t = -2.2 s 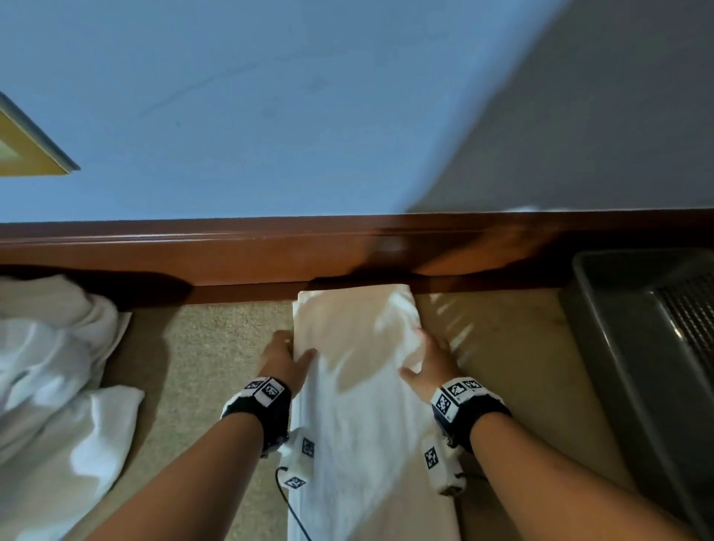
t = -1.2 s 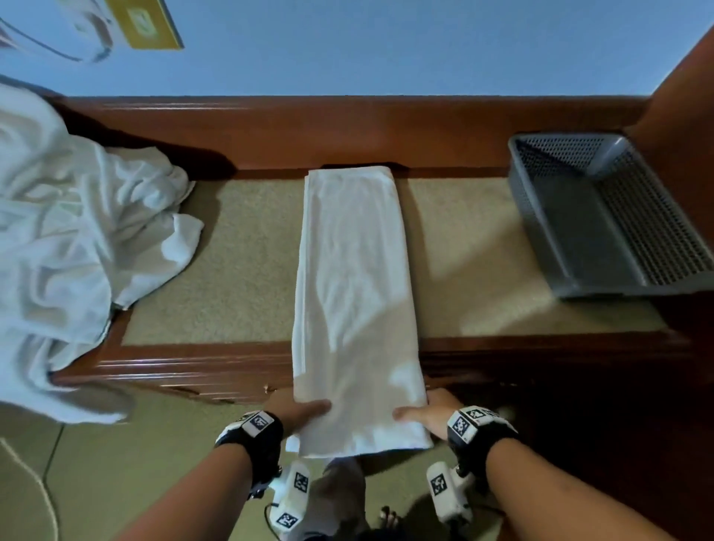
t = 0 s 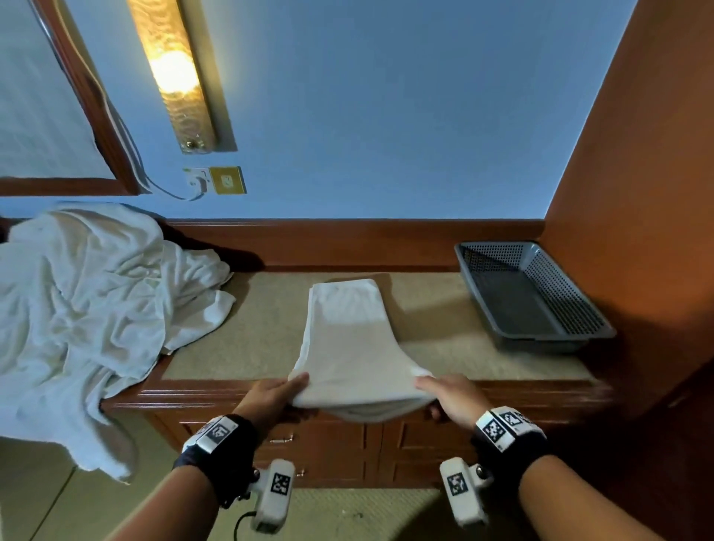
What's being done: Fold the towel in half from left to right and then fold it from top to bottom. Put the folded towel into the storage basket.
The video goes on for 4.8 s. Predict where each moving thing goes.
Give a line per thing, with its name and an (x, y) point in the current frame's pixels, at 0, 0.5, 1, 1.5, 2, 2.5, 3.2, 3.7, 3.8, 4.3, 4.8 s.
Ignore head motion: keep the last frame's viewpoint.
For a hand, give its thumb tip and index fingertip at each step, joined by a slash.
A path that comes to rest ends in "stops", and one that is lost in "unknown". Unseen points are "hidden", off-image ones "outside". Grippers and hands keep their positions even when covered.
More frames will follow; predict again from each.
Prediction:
white towel with gold hotel lettering: (355, 351) (349, 320) (350, 307) (346, 308) (345, 311) (347, 315) (344, 293) (338, 260) (338, 285) (341, 297) (340, 294)
left hand: (310, 374)/(309, 397) (305, 308)/(304, 298) (322, 274)/(319, 270) (316, 268)/(313, 279) (318, 283)/(310, 282) (315, 280)/(310, 284) (325, 261)/(317, 265) (305, 287)/(310, 274) (293, 320)/(301, 303) (309, 314)/(302, 325) (320, 295)/(313, 309)
right hand: (414, 380)/(423, 407) (409, 316)/(405, 329) (396, 266)/(394, 275) (380, 277)/(380, 276) (370, 280)/(377, 281) (376, 279)/(377, 284) (359, 261)/(364, 263) (370, 285)/(369, 270) (370, 319)/(373, 305) (368, 317)/(373, 323) (360, 306)/(369, 307)

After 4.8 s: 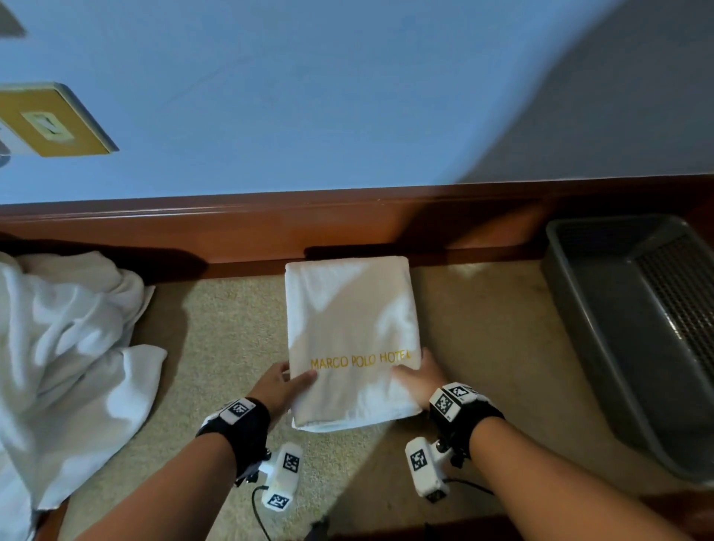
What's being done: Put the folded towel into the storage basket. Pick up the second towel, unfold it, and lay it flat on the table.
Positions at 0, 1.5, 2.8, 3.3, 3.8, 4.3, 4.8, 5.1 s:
white towel with gold hotel lettering: (353, 341) outside (622, 325) (617, 326) (663, 326) (663, 326) hidden hidden
left hand: (321, 371)/(308, 369) outside/(709, 299) (621, 345)/(602, 328) (628, 339)/(610, 326) (656, 326)/(648, 334) outside outside outside
right hand: (391, 368)/(403, 358) outside (672, 342)/(654, 327) (656, 327)/(635, 298) (713, 343)/(700, 326) (361, 463)/(350, 427) outside outside

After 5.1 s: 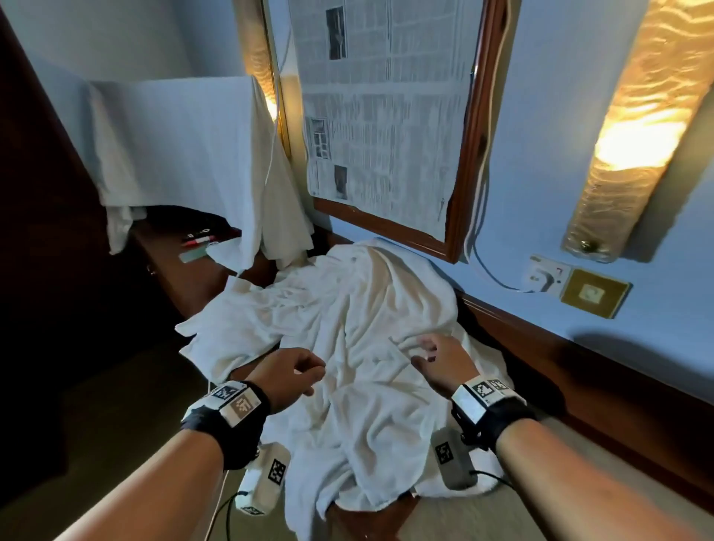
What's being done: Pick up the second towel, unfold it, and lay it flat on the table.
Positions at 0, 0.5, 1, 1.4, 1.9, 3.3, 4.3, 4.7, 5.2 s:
white towel with gold hotel lettering: (368, 335) (368, 335) (368, 335) (383, 323) (371, 300) (369, 162) (387, 78) (371, 69) (420, 19)
left hand: (322, 368)/(323, 370) (355, 302)/(356, 276) (371, 310)/(389, 279) (369, 288)/(367, 280) (383, 240)/(382, 238) (349, 70)/(356, 66) outside outside outside
right hand: (413, 361)/(415, 345) (398, 323)/(423, 304) (393, 332)/(420, 317) (390, 319)/(412, 306) (383, 288)/(413, 274) (423, 92)/(419, 92) outside outside outside

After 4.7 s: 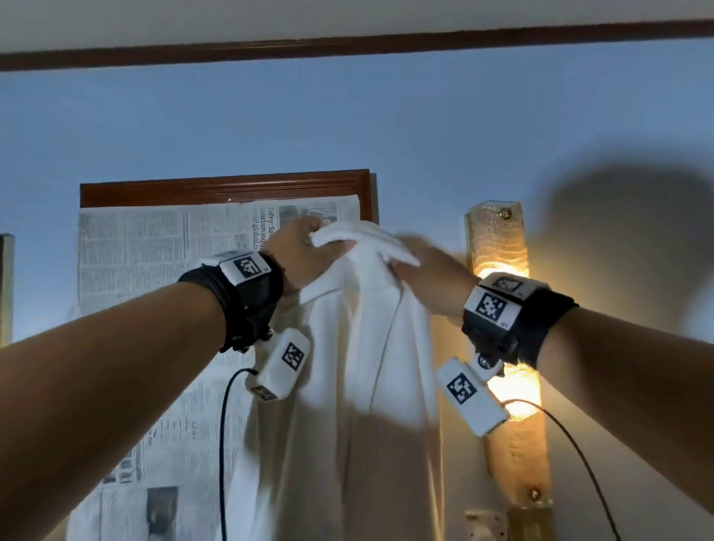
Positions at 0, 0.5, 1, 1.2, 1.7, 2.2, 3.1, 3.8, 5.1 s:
white towel with gold hotel lettering: (351, 390) (487, 367) outside hidden hidden hidden hidden hidden hidden
left hand: (350, 238)/(333, 248) (476, 311)/(453, 276) outside unknown
right hand: (390, 260)/(390, 272) (501, 169)/(500, 200) outside unknown

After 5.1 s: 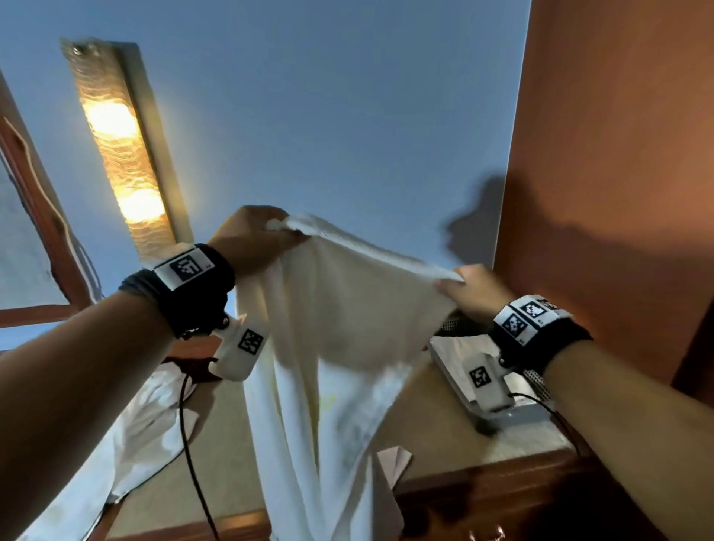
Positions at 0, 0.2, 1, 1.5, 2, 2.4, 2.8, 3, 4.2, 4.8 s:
white towel with gold hotel lettering: (329, 374) (338, 382) (359, 374) (311, 415) (295, 414) (351, 367) (358, 368) (362, 367) (350, 399) (343, 409)
left hand: (311, 230)/(297, 239) (308, 257)/(292, 259) (253, 316)/(250, 315) (322, 247)/(295, 254) (322, 244)/(313, 245) (216, 278)/(217, 289) (196, 203)/(190, 217) (195, 196)/(201, 209) (308, 255)/(301, 248) (272, 240)/(292, 233)
right hand: (436, 283)/(455, 299) (452, 238)/(462, 260) (424, 172)/(433, 199) (321, 292)/(347, 307) (305, 307)/(336, 312) (366, 226)/(399, 247) (400, 236)/(434, 246) (408, 238)/(444, 249) (339, 258)/(341, 274) (307, 277)/(295, 253)

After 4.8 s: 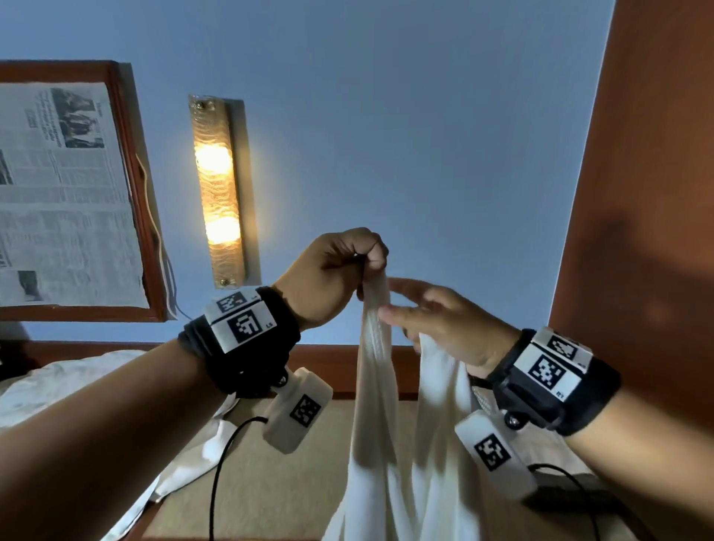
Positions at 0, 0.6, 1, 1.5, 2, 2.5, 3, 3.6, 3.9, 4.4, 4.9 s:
white towel with gold hotel lettering: (402, 441) (409, 425) (395, 471) (436, 480) (443, 486) (403, 493) (333, 489) (275, 475) (276, 480) (280, 509) outside
left hand: (351, 277)/(373, 274) (387, 277)/(376, 297) (370, 288)/(372, 311) (426, 328)/(435, 339) (423, 354)/(437, 363) (389, 364)/(397, 379) (325, 352)/(329, 376) (277, 357)/(278, 369) (222, 314)/(227, 325) (220, 348)/(226, 355) (304, 477)/(310, 471)
right hand: (379, 312)/(369, 290) (387, 318)/(410, 335) (433, 352)/(415, 335) (428, 361)/(438, 336) (441, 357)/(446, 342) (404, 386)/(408, 385) (348, 407)/(342, 424) (278, 407)/(291, 436) (318, 495)/(328, 500) (396, 532)/(399, 527) (293, 449)/(296, 451)

